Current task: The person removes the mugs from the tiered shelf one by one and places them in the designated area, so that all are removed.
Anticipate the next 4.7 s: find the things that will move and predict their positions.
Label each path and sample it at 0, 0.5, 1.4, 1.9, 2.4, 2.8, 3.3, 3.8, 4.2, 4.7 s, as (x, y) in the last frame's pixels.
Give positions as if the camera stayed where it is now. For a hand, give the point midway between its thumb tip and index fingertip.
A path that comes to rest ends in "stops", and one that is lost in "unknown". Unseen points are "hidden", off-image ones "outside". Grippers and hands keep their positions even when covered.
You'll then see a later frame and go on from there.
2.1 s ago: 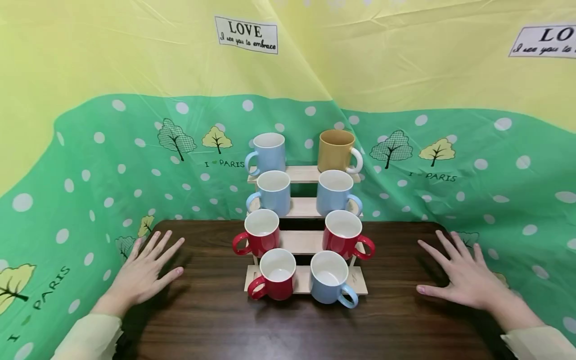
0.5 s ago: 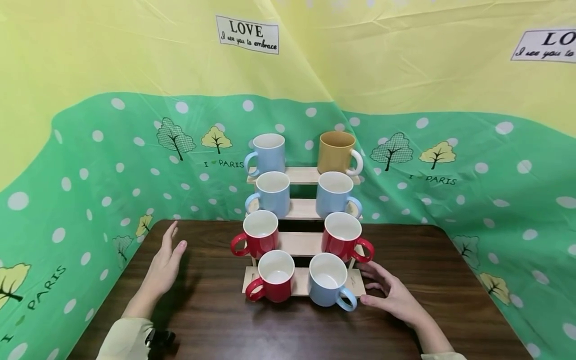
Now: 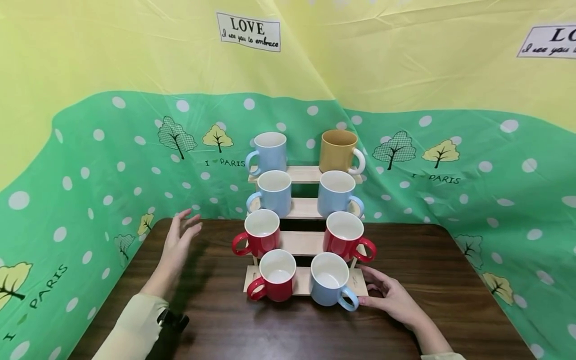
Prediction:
light blue mug: (271, 152) (271, 152) (271, 152) (271, 153) (270, 153) (270, 153) (264, 149) (249, 150) (231, 160) (210, 180)
left hand: (202, 216) (235, 172) (272, 139) (278, 142) (280, 143) (279, 143) (273, 140) (258, 141) (239, 151) (217, 174)

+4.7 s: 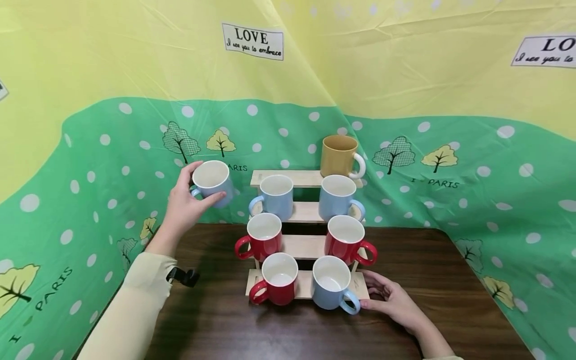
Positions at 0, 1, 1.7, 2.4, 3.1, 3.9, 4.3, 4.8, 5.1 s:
light blue mug: (213, 183) (215, 223) (218, 230) stops
left hand: (220, 178) (222, 218) (225, 225) (228, 228) (227, 228) (213, 231) (216, 241) (236, 253) (249, 261)

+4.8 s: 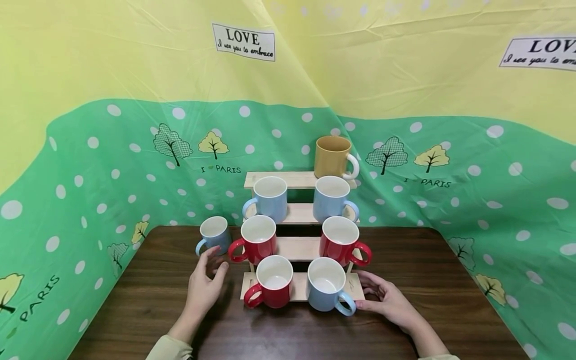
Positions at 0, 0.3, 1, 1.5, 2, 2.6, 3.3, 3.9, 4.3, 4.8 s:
left hand: (230, 257) (244, 264) (253, 276) (259, 285) stops
right hand: (365, 288) (365, 288) (366, 288) (366, 288) (368, 287) (384, 201) (357, 144) (345, 147) stops

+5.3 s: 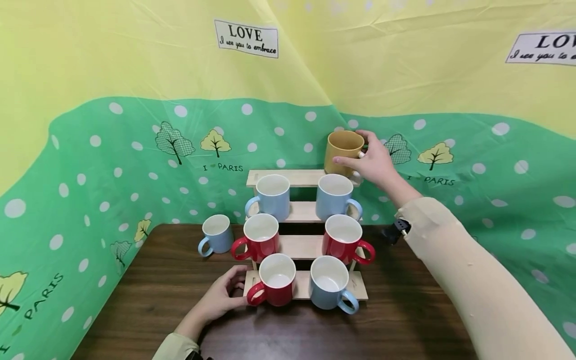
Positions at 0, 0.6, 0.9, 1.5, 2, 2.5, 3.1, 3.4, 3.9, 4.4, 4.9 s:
mustard yellow mug with white handle: (344, 153) (363, 142) (373, 143) (408, 150) (410, 187) (400, 211) (391, 225) (388, 228) (383, 231) stops
right hand: (357, 143) (374, 132) (385, 133) (424, 143) (425, 180) (414, 205) (404, 221) (400, 225) (394, 227) (391, 231) (390, 231)

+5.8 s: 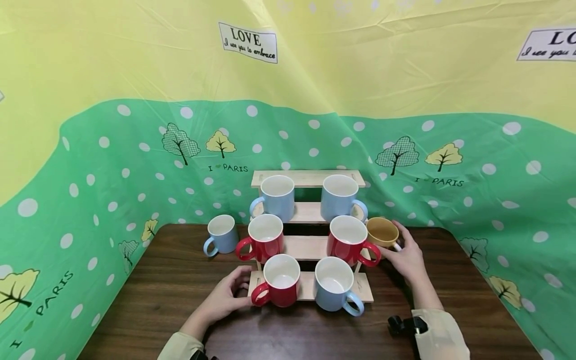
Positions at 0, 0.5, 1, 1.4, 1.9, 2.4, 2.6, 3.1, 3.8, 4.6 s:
right hand: (395, 235) (400, 225) (407, 202) (385, 187) (363, 186) (356, 189) (355, 189) (352, 189) (351, 190) (353, 184)

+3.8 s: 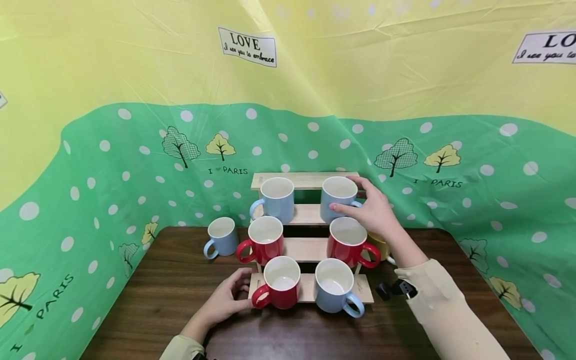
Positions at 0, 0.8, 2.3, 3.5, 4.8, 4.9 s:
light blue mug: (338, 198) (341, 195) (394, 189) (425, 222) (422, 239) (422, 239)
right hand: (350, 191) (353, 186) (411, 179) (442, 216) (438, 233) (437, 233)

